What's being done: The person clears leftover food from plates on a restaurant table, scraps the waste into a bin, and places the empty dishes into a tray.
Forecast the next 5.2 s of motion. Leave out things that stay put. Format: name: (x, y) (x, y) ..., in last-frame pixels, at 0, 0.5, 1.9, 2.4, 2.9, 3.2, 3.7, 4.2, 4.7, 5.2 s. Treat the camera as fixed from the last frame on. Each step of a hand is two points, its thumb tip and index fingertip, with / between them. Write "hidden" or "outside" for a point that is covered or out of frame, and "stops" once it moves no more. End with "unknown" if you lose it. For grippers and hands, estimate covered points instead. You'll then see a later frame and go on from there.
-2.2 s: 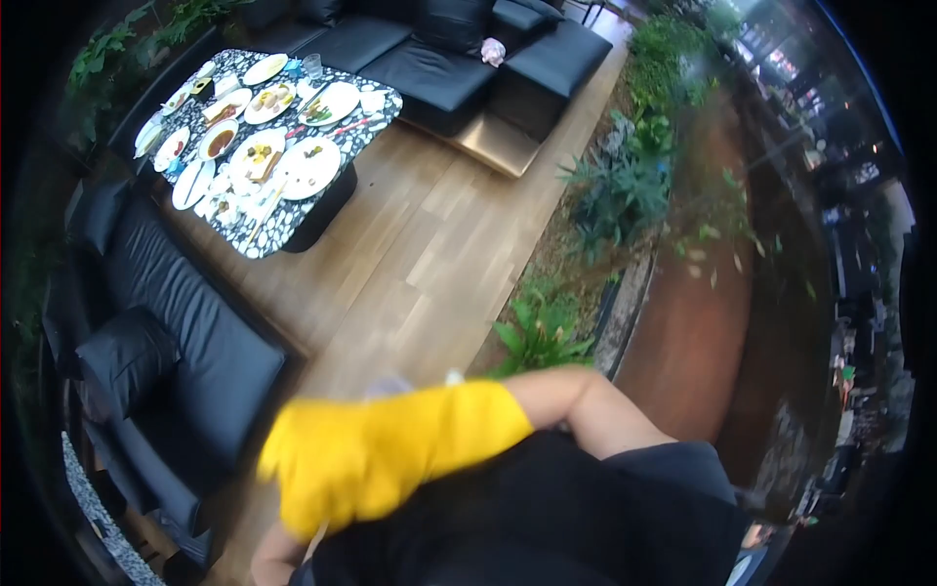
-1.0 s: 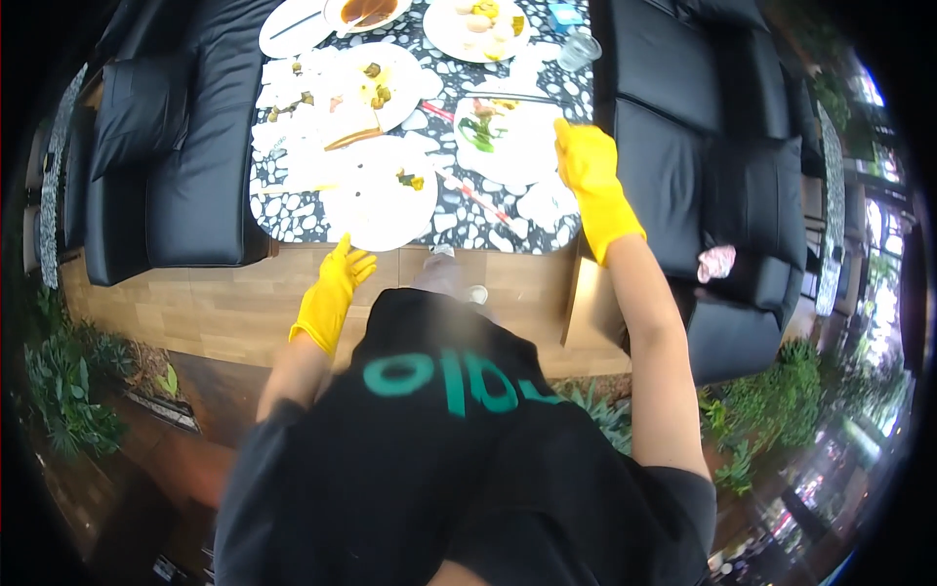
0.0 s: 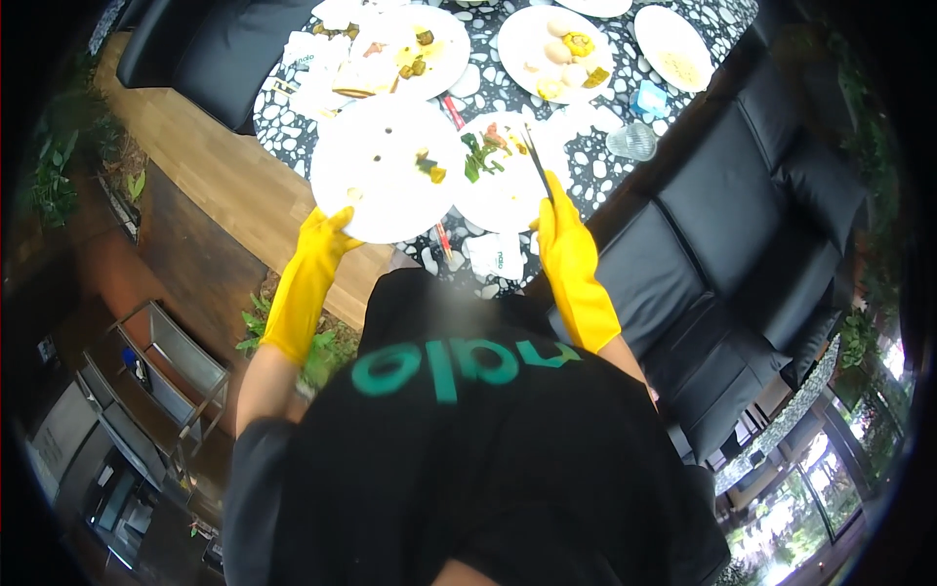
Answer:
white plate with a few scraps: (387, 168) (464, 177) (367, 194) (398, 167) (398, 167) (398, 167) (398, 167) (398, 167) (398, 167) hidden
white plate with leftover greens: (505, 171) (505, 171) (516, 175) (507, 162) (388, 73) outside outside outside (360, 157) (402, 175)
pair of black chopsticks: (537, 163) (491, 193) (547, 176) (490, 114) (408, 44) (353, 6) outside outside (490, 68) (478, 59)
left hand: (355, 200)/(353, 189) (431, 207)/(429, 202) (342, 227)/(342, 223) (406, 188)/(410, 180) (355, 126)/(371, 102) (376, 30)/(388, 17) outside outside (317, 195)/(322, 176) (350, 190)/(351, 194)
right hand: (543, 210)/(548, 184) (510, 234)/(506, 209) (558, 209)/(558, 211) (563, 198)/(563, 198) (476, 78)/(484, 75) (399, 24)/outside (448, 5)/outside (465, 0)/outside (479, 82)/(493, 103) (460, 78)/(463, 81)

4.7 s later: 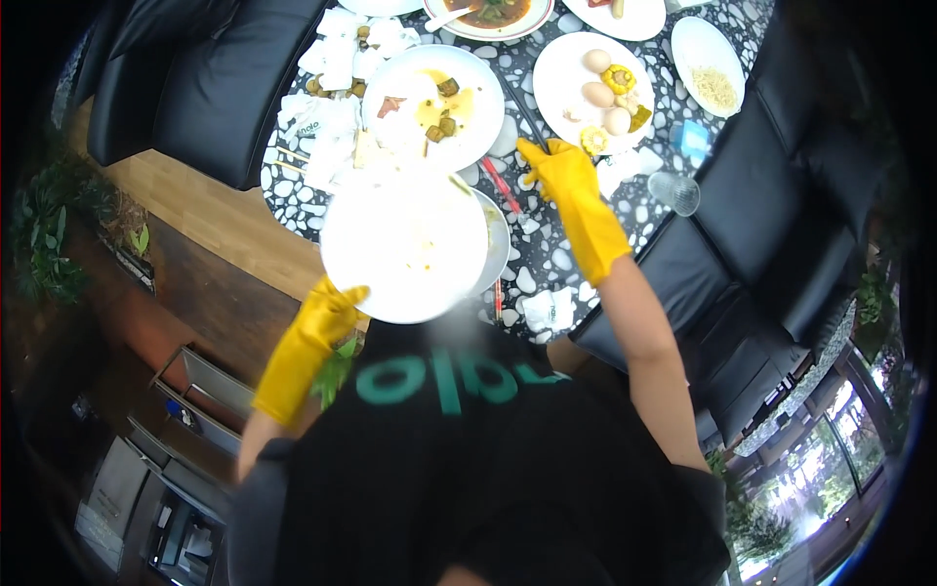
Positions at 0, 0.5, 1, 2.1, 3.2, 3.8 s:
white plate with leftover greens: (404, 242) (445, 241) (448, 238) hidden hidden hidden
white plate with toast and pickles: (433, 107) (427, 112) (549, 17) (481, 194) (452, 218) (452, 218)
white plate with eggs and corn: (593, 92) (593, 92) (593, 92) (593, 92) (586, 93) (572, 131)
pair of black chopsticks: (527, 117) (506, 98) (659, 49) (574, 195) (648, 122) (655, 134)
light brown egg: (596, 62) (596, 62) (596, 62) (596, 62) (585, 59) (543, 86)
brown egg: (597, 94) (597, 94) (597, 94) (597, 94) (584, 94) (565, 147)
pale egg: (616, 120) (616, 120) (616, 120) (616, 120) (607, 122) (603, 158)
left hand: (366, 287)/(364, 262) (394, 264)/(392, 262) (372, 235)/(375, 230) (411, 246)/(409, 236) (523, 76)/(514, 63) (505, 152)/(501, 120)
right hand: (521, 142)/(535, 160) (493, 127)/(494, 127) (617, 82)/(619, 81) (561, 214)/(565, 223) (628, 137)/(621, 140) (629, 169)/(624, 172)

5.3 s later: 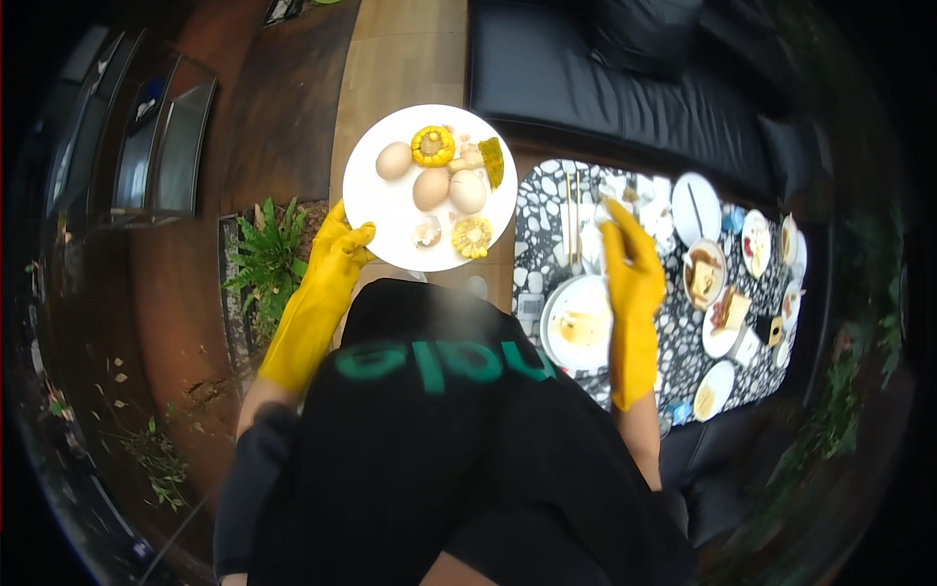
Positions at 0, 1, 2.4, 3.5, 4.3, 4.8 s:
white plate with eggs and corn: (429, 188) (261, 28) (110, 56) (91, 83) (91, 87) (88, 95)
light brown egg: (394, 161) (233, 26) (93, 60) (79, 86) hidden hidden
brown egg: (430, 188) (254, 33) hidden hidden hidden hidden
left hand: (372, 228)/(364, 193) (239, 59)/(237, 57) (105, 65)/(103, 74) (87, 90)/(86, 100) (88, 91)/(85, 100) (80, 101)/(77, 113)
right hand: (603, 238)/(615, 214) (256, 37)/(262, 21) unknown

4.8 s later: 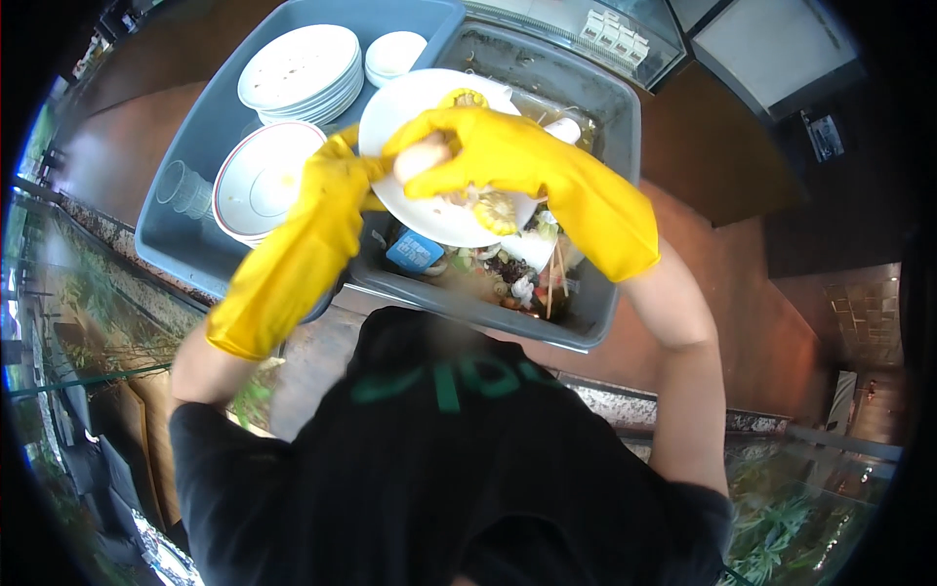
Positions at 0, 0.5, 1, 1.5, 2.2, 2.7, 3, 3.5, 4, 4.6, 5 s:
white plate with eggs and corn: (449, 157) (445, 94) (381, 69) (292, 67) (287, 61) (287, 61) (287, 61) hidden hidden hidden hidden
light brown egg: (420, 161) (513, 111) (596, 201) (601, 217) (734, 364) (761, 337) (785, 303) (813, 325) (834, 285) (838, 229) (823, 175)
brown egg: hidden (550, 122) (628, 224) (630, 241) (742, 382) (768, 351) (789, 317) (814, 335) (836, 292) (841, 235) (826, 180)
pale egg: hidden (559, 184) (608, 271) (607, 289) (722, 400) (754, 365) (780, 325) (809, 335) (832, 292) (839, 238) (825, 184)
left hand: (387, 159)/(375, 130) (434, 44)/(439, 8) (313, 3)/outside (254, 95)/(253, 92) (662, 150)/(659, 150) (740, 169)/(732, 162) (748, 156)/(746, 145) (789, 260)/(782, 262) (814, 215)/(808, 215) (821, 210)/(818, 210) (788, 163)/(785, 164)
right hand: (426, 194)/(412, 163) (565, 130)/(520, 93) (652, 224)/(613, 186) (659, 250)/(623, 210) (753, 392)/(748, 363) (777, 356)/(771, 335) (797, 324)/(791, 306) (818, 343)/(816, 332) (839, 297)/(836, 289) (844, 237)/(841, 230) (829, 181)/(825, 175)

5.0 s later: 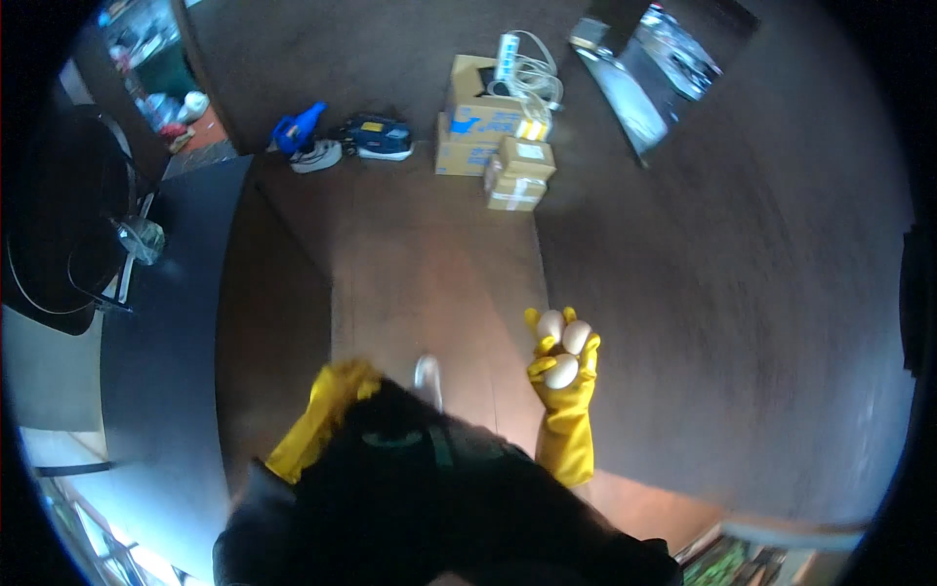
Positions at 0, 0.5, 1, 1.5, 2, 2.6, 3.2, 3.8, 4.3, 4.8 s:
light brown egg: (550, 325) (457, 105) (243, 49) (168, 76) (119, 117) (73, 162) hidden hidden hidden hidden
brown egg: (577, 337) (475, 102) (255, 38) (175, 68) (123, 109) (75, 157) hidden hidden hidden hidden
pale egg: (561, 371) (478, 121) (262, 46) (181, 70) (128, 109) (79, 155) (29, 226) hidden hidden hidden
left hand: (367, 367)/(373, 361) (327, 167)/(332, 164) (207, 116)/(212, 126) (157, 122)/(160, 126) (104, 154)/(106, 158) (65, 196)/(67, 200) (32, 233)/(34, 236) (25, 269)/(27, 275) (23, 278)/(25, 283) (53, 212)/(55, 219)
right hand: (598, 336)/(575, 314) (482, 94)/(463, 96) (262, 28)/(243, 40) (178, 60)/(167, 71) (123, 104)/(118, 113) (74, 153)/(73, 161) unknown

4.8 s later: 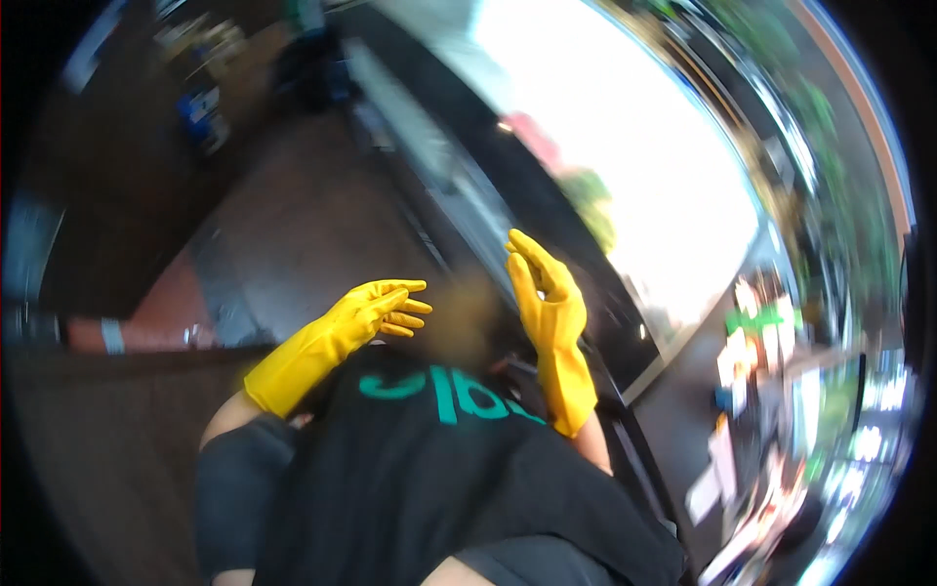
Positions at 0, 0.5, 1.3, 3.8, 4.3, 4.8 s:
left hand: (406, 288)/(422, 286) (197, 209)/(207, 212) (178, 76)/(185, 79) outside outside (665, 33)/(663, 36)
right hand: (514, 266)/(523, 242) (211, 134)/(212, 132) (206, 14)/(198, 26) outside outside (675, 39)/(680, 45)

